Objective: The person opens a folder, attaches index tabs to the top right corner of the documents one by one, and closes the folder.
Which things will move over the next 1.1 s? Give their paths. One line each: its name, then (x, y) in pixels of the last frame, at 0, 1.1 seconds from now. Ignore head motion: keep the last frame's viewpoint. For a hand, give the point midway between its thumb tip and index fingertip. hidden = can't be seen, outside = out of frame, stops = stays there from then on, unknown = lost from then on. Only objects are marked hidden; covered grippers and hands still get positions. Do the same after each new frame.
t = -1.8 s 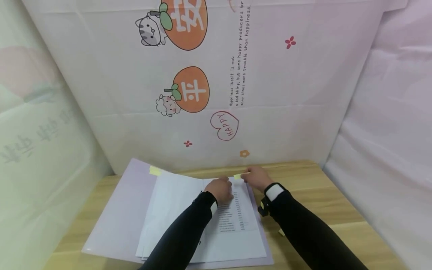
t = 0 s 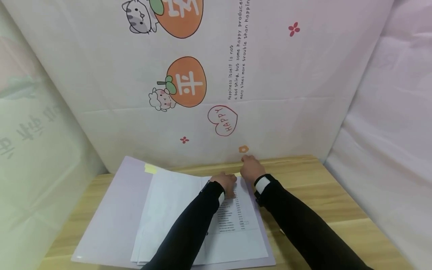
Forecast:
left hand: (239, 188) (237, 198)
right hand: (246, 166) (242, 183)

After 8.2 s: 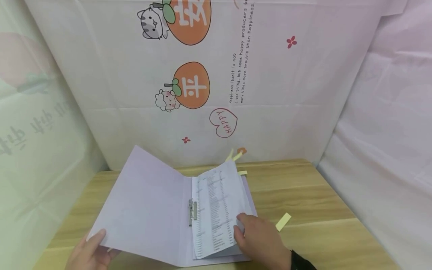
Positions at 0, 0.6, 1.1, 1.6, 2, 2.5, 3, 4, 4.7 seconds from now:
purple folder: hidden hidden (181, 212) (200, 216) (216, 210) (222, 214) stops
right hand: (242, 226) (233, 221) (231, 229) (242, 222) (263, 204) (253, 209) (226, 235) (221, 244) (201, 262)

